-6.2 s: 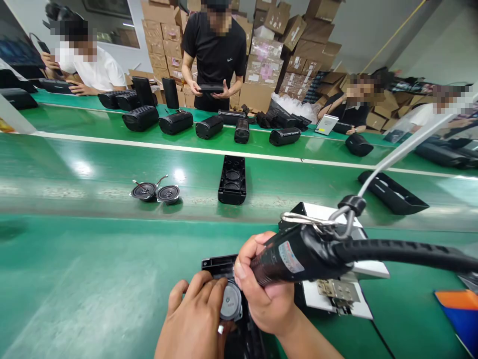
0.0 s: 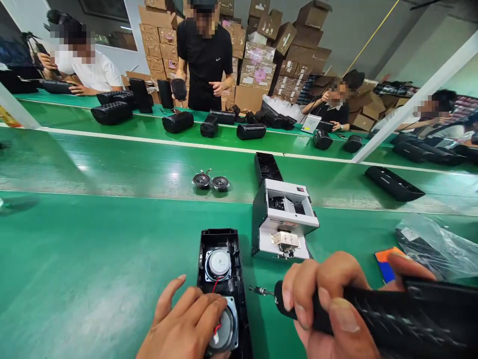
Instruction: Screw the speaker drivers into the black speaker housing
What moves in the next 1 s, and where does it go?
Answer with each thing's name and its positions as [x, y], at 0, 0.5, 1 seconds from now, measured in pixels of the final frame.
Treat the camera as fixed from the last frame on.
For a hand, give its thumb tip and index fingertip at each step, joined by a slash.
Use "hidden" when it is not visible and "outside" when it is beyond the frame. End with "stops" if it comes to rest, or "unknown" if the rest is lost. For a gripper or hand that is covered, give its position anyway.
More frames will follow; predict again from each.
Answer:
black electric screwdriver: [388, 314] [335, 275] [307, 261]
silver speaker driver with red wire: [221, 326] [221, 315] [222, 315]
left hand: [209, 332]/[227, 309] [207, 334]/[228, 300] [203, 337]/[231, 299]
right hand: [336, 291]/[391, 260] [268, 267]/[292, 238] [248, 268]/[266, 240]

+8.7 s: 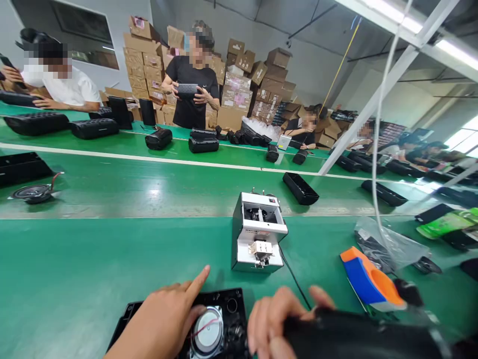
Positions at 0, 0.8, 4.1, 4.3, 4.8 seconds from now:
black electric screwdriver: [340, 337] [318, 254] [340, 266] [321, 311] [292, 288]
black speaker housing: [183, 329] [193, 325] [204, 319] [207, 324] [205, 329]
silver speaker driver with red wire: [170, 347] outside [201, 355] outside outside
silver speaker driver with red wire: [208, 330] [192, 300] [203, 297] stops
left hand: [190, 304]/[206, 276] [171, 316]/[178, 281] [194, 357]/[192, 284] outside/[193, 282] outside/[192, 285]
right hand: [289, 314]/[331, 281] [273, 255]/[293, 235] [278, 257]/[306, 233] [274, 300]/[310, 266] [236, 300]/[254, 268]

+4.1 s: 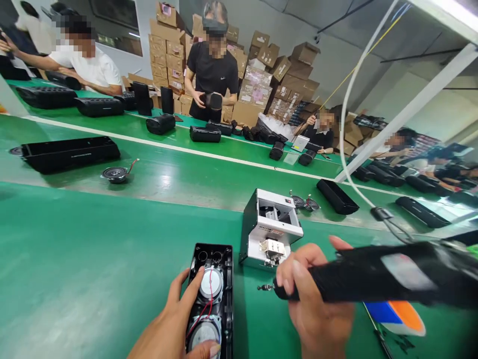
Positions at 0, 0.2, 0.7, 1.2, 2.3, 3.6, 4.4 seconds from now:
black electric screwdriver: [373, 276] [353, 319] [313, 290] [308, 330] [286, 310] [362, 250] hidden
black speaker housing: [210, 304] [213, 310] [211, 314] [211, 311] [210, 313] [212, 312] [213, 321]
left hand: [199, 337]/[201, 269] [202, 346]/[202, 268] [201, 348]/[201, 270] [202, 349]/[203, 270] [204, 343]/[204, 270] [201, 334]/[216, 317] [191, 333]/[214, 326]
right hand: [298, 257]/[333, 237] [296, 298]/[341, 271] [250, 292]/[272, 263] [243, 317]/[271, 293] [234, 303]/[247, 285] [289, 239]/[318, 228] unknown

